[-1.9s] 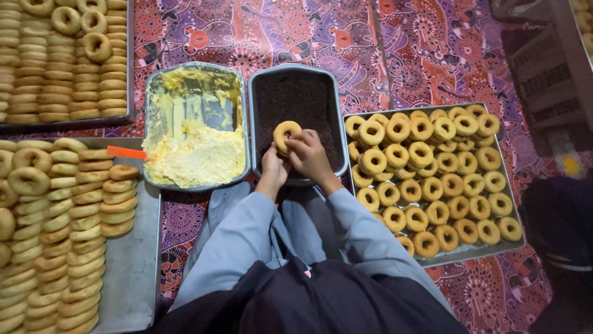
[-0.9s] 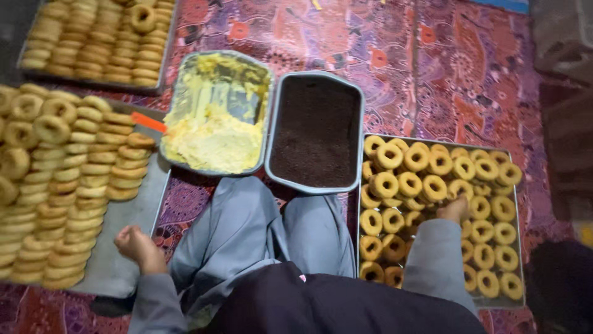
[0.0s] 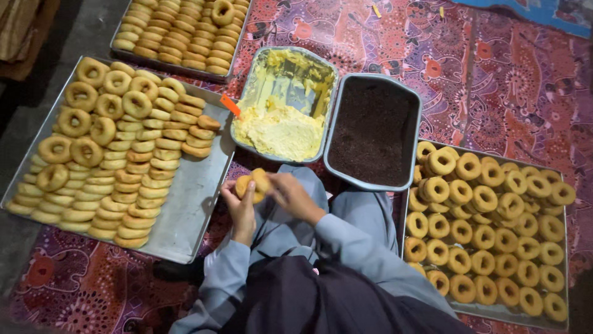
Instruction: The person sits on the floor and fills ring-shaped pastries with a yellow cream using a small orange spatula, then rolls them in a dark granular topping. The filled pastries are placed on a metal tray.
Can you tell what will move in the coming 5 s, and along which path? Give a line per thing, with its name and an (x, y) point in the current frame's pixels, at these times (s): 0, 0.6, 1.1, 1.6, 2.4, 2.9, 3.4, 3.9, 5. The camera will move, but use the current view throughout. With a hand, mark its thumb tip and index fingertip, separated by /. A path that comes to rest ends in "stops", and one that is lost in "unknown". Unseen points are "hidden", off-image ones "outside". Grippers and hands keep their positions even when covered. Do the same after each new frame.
golden ring pastry: (260, 181) (291, 141) (289, 142) (279, 143) (312, 153) (388, 155) (373, 139) (515, 204) (526, 212)
golden ring pastry: (246, 189) (262, 177) (265, 170) (265, 166) (295, 162) (361, 150) (364, 145) (503, 207) hidden
left hand: (247, 184)/(232, 180) (243, 169)/(262, 167) (248, 170)/(261, 160) (248, 165)/(262, 156) (281, 158)/(296, 151) (362, 152)/(358, 144) (349, 142)/(361, 141) (356, 157)/(357, 150) (197, 147)/(186, 152)
right hand: (273, 191)/(270, 175) (287, 154)/(284, 147) (284, 154)/(280, 148) (280, 158)/(277, 150) (317, 167)/(315, 157) (396, 161)/(395, 153) (385, 151)/(392, 139) (526, 209)/(520, 205) (452, 191)/(462, 189)

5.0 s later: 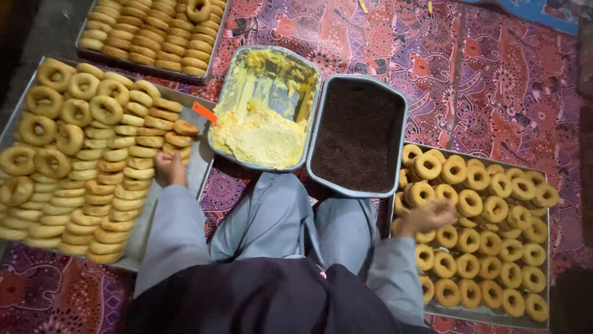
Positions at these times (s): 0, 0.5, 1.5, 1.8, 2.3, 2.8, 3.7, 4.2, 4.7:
golden ring pastry: (176, 151) (251, 188) (255, 146) (235, 160) (244, 168) (261, 149) (358, 156) (378, 166) (554, 252)
golden ring pastry: (179, 140) (241, 205) (233, 179) (231, 176) (230, 174) (241, 172) (332, 153) (366, 167) (540, 246)
left hand: (179, 150)/(168, 154) (234, 193)/(228, 189) (216, 175)/(229, 169) (214, 173)/(230, 164) (218, 176)/(228, 164) (225, 173)/(237, 163) (321, 148)/(328, 148) (349, 157)/(352, 154) (234, 177)/(230, 171)
right hand: (439, 203)/(449, 201) (262, 196)/(257, 184) (249, 162)/(246, 153) (242, 175)/(239, 165) (244, 184)/(239, 174) (263, 162)/(261, 153) (364, 165)/(364, 158) (388, 175)/(387, 168) (563, 255)/(558, 250)

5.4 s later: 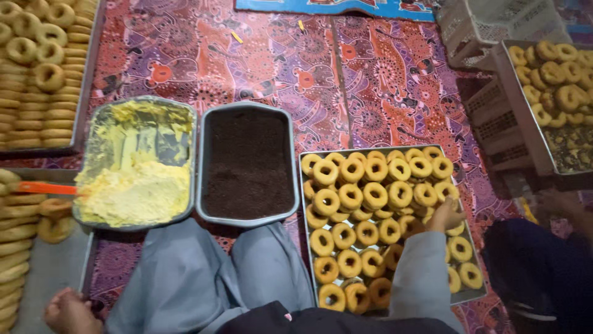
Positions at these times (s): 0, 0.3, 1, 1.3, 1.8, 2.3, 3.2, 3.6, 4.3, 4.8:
golden ring pastry: (447, 192) (429, 193) stops
golden ring pastry: (56, 228) (56, 228) (52, 248) (51, 256) (48, 270) (195, 266) (140, 211) (124, 234) (146, 200) (108, 236)
golden ring pastry: hidden hidden hidden hidden hidden (163, 296) (134, 258) (135, 242) (127, 236) (116, 235)
left hand: (67, 288)/(63, 285) (40, 244)/(23, 250) (75, 200)/(36, 179) (85, 203)/(71, 185) (63, 276)/(47, 265) (175, 293)/(168, 272) (110, 261)/(126, 251) (113, 241)/(130, 228) (106, 245)/(122, 230) (99, 243)/(120, 224)
right hand: (452, 191)/(468, 206) (405, 222)/(422, 225) (346, 235)/(358, 233) (334, 239)/(345, 235) (320, 244)/(328, 237) (193, 265)/(199, 247) (137, 227)/(131, 216) (126, 239)/(121, 231) (136, 214)/(131, 207) (112, 249)/(102, 240)

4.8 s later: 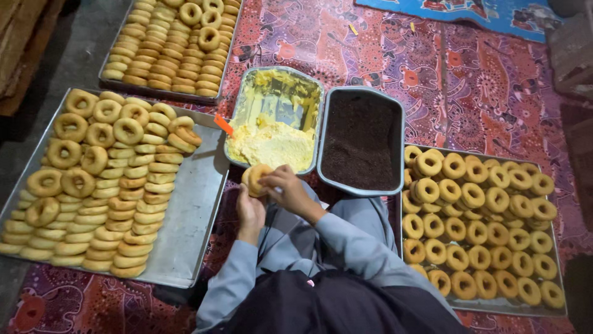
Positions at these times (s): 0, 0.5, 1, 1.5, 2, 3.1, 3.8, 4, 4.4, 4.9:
golden ring pastry: (261, 178) (274, 174) (372, 169) (358, 157) (409, 190) (428, 213) stops
golden ring pastry: (251, 182) (265, 184) (348, 158) (348, 163) (401, 193) hidden hidden hidden hidden hidden
golden ring pastry: (188, 135) (188, 135) (188, 135) (188, 135) (188, 135) (201, 142) (315, 220) (322, 204) (268, 177) (252, 172)
golden ring pastry: (181, 144) (181, 144) (181, 144) (181, 144) (181, 144) (194, 147) (300, 224) (284, 222) (253, 203) (247, 187)
left hand: (239, 184)/(254, 173) (256, 182)/(268, 173) (344, 164)/(340, 162) (331, 161)/(341, 157) (354, 169)/(354, 162) (210, 156)/(197, 143) (285, 219)/(303, 214) (268, 215)/(286, 212) (235, 201)/(252, 197) (233, 183)/(247, 177)
right hand: (268, 189)/(264, 179) (285, 179)/(285, 172) (376, 171)/(375, 165) (366, 166)/(370, 157) (415, 196)/(409, 192) (409, 211)/(415, 210) (319, 216)/(326, 207) (317, 205)/(327, 197) (271, 193)/(267, 180) (263, 184)/(257, 175)

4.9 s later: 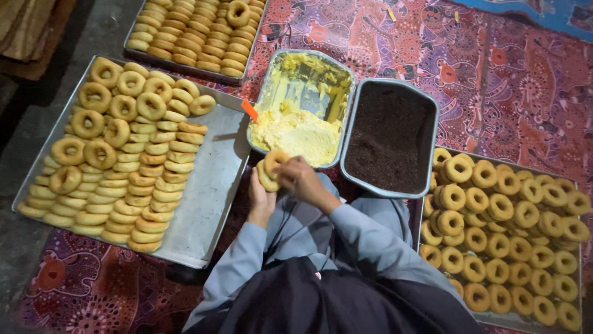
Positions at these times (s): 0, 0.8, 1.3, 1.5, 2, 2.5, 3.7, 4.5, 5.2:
golden ring pastry: (276, 164) (276, 172) (307, 144) (288, 155) (288, 164) (387, 166) (480, 227) (474, 237) (474, 237)
golden ring pastry: (267, 176) (270, 180) (273, 173) (274, 175) (278, 175) (380, 160) (476, 232) hidden hidden
golden ring pastry: hidden hidden hidden hidden hidden hidden hidden (192, 134) (221, 166)
left hand: (253, 170)/(267, 165) (256, 171)/(273, 163) (255, 172)/(269, 163) (250, 170)/(270, 162) (261, 170)/(277, 163) (365, 164)/(362, 157) (350, 159)/(345, 142) (202, 155)/(187, 127) (229, 176)/(216, 160)
right hand: (285, 177)/(280, 167) (287, 181)/(282, 170) (299, 158)/(296, 147) (293, 172)/(288, 162) (298, 179)/(293, 168) (390, 173)/(388, 167) (484, 234)/(479, 229) (478, 247)/(493, 256) (401, 219)/(407, 215)

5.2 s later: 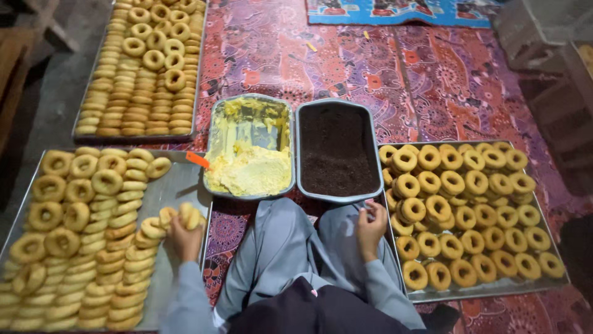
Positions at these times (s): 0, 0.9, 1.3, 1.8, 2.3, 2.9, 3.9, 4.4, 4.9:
golden ring pastry: (189, 216) (254, 211) (230, 206) (229, 208) (239, 197) (263, 196) (329, 161) (433, 185) (460, 199)
golden ring pastry: (196, 222) (247, 227) (229, 219) (231, 221) (234, 217) (260, 211) (324, 170) (426, 191) hidden
left hand: (200, 223)/(182, 213) (231, 221)/(249, 214) (212, 214)/(229, 204) (216, 215)/(232, 206) (216, 218)/(228, 206) (246, 207)/(259, 196) (314, 168)/(324, 165) (281, 181)/(277, 171) (188, 236)/(193, 243)
right hand: (364, 207)/(367, 202) (257, 215)/(258, 204) (240, 211)/(234, 204) (241, 212)/(234, 205) (244, 209)/(238, 202) (273, 205)/(268, 196) (341, 165)/(345, 153) (440, 185)/(434, 183) (461, 193)/(461, 193)

